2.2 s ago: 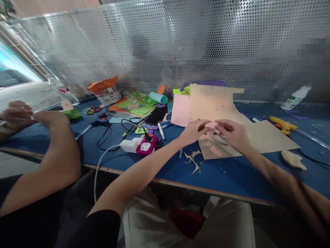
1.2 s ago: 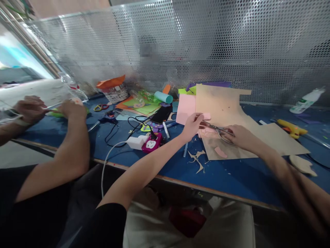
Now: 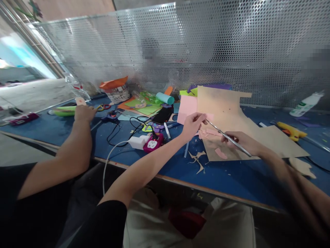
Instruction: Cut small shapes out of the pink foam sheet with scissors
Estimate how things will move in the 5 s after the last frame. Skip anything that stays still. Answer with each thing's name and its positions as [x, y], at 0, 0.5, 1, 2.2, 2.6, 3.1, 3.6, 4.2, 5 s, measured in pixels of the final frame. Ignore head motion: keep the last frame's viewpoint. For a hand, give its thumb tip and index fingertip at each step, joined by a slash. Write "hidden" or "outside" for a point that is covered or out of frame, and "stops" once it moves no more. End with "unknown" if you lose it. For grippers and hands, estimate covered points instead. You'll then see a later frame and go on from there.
silver metal scissors: [226, 136] [226, 134] [227, 134] [226, 134] [226, 134] [223, 134] [221, 131] [221, 133] [223, 135]
left hand: [207, 113]/[205, 120] [209, 114]/[206, 118] [211, 117]/[210, 122] [209, 118]/[209, 123] [209, 118]/[208, 124] [209, 118]/[208, 123] [208, 117]/[203, 123] [207, 117]/[205, 125] [214, 123]/[210, 131]
right hand: [225, 144]/[223, 143] [226, 142]/[223, 142] [229, 143]/[222, 142] [231, 141]/[224, 145] [231, 140]/[223, 146] [224, 140]/[220, 143] [219, 138]/[220, 141] [219, 140]/[219, 142] [227, 142]/[222, 146]

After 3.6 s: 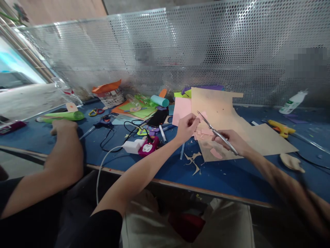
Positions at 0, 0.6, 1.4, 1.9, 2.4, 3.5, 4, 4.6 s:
silver metal scissors: [216, 132] [215, 134] [216, 136] [217, 135] [217, 129] [212, 124] stops
small pink foam piece: [202, 116] [200, 116] [201, 123] [202, 123] [201, 122] [212, 130] [216, 138] [214, 138]
left hand: [201, 118]/[197, 125] [201, 119]/[200, 127] [208, 124]/[204, 132] [207, 124]/[203, 131] [204, 119]/[204, 124] [213, 132]/[212, 133] [219, 139]/[214, 145] [217, 136]/[210, 141]
right hand: [213, 139]/[215, 142] [213, 141]/[214, 143] [221, 142]/[217, 146] [217, 142]/[216, 144] [218, 134]/[219, 134] [217, 132]/[215, 133] [217, 136]/[217, 141] [217, 135]/[216, 137]

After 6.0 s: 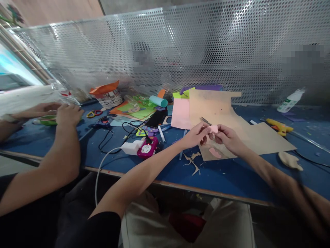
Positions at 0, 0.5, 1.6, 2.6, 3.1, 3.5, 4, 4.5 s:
silver metal scissors: [209, 123] [209, 123] [209, 123] [209, 123] [209, 123] [215, 128] [219, 132] [227, 130]
small pink foam piece: [214, 129] [213, 128] [211, 129] [211, 128] [211, 130] [199, 117] stops
left hand: [213, 129]/[210, 132] [210, 126]/[210, 126] [213, 130]/[209, 134] [213, 130]/[209, 136] [213, 131]/[208, 137] [200, 118]/[198, 124] [197, 117]/[196, 121] [198, 115]/[197, 122]
right hand: [215, 132]/[214, 135] [216, 133]/[214, 123] [215, 133]/[211, 126] [214, 132]/[220, 125] [214, 133]/[216, 124] unknown

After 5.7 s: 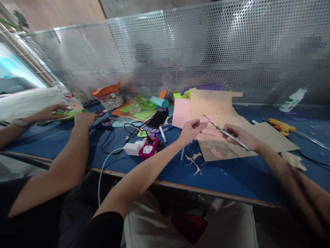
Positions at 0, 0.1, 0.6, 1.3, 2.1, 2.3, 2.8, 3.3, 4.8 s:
silver metal scissors: [224, 132] [223, 132] [222, 133] hidden [223, 122] [223, 122] [224, 124] [220, 131] [217, 135]
small pink foam piece: [205, 122] [205, 122] [203, 122] [201, 118] [210, 130] [210, 130] [213, 134] [197, 112] [204, 125]
left hand: [209, 123]/[200, 131] [210, 123]/[200, 131] [209, 123]/[200, 131] [205, 121]/[199, 127] [213, 132]/[204, 136] [213, 133]/[208, 136] [212, 133]/[209, 140] [197, 112]/[200, 120] [208, 126]/[205, 134]

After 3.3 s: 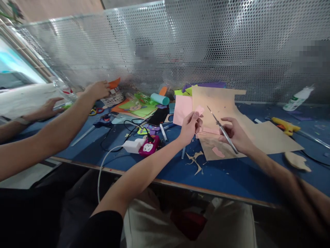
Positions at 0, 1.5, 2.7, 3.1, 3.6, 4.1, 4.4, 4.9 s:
small pink foam piece: [200, 110] [206, 124] [208, 125] stops
left hand: [199, 110]/[202, 119] [210, 124]/[207, 133] [212, 124]/[209, 133] [212, 122]/[205, 132] stops
right hand: [218, 139]/[222, 121] [218, 143]/[213, 124] [217, 143]/[216, 124] [218, 142]/[218, 131] [220, 141]/[218, 136] [222, 143]/[220, 137] stops

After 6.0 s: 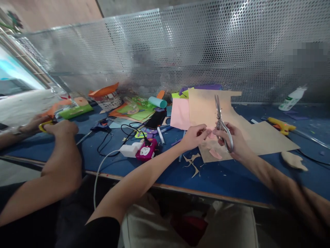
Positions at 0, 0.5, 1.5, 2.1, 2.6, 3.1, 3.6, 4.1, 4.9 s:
silver metal scissors: [221, 123] [222, 123] [224, 124] [216, 134] [216, 134] [216, 133] [230, 121] [224, 126] [227, 123]
small pink foam piece: [210, 134] [211, 135] [195, 119] [201, 121] [204, 127] [206, 126] [210, 132] [211, 132] [213, 130]
left hand: [212, 130]/[206, 137] [213, 131]/[206, 140] [198, 117]/[193, 125] [204, 119]/[201, 127] [208, 123]/[204, 129] [206, 122]/[203, 120] [212, 131]/[209, 129] [211, 131]/[208, 131] [211, 129]/[213, 124]
right hand: [214, 131]/[218, 128] [213, 133]/[215, 127] [216, 130]/[215, 125] [211, 139]/[213, 131] [211, 140]/[211, 135] [212, 138]/[211, 135] [220, 128]/[222, 122] [215, 132]/[218, 124] [217, 129]/[220, 124]

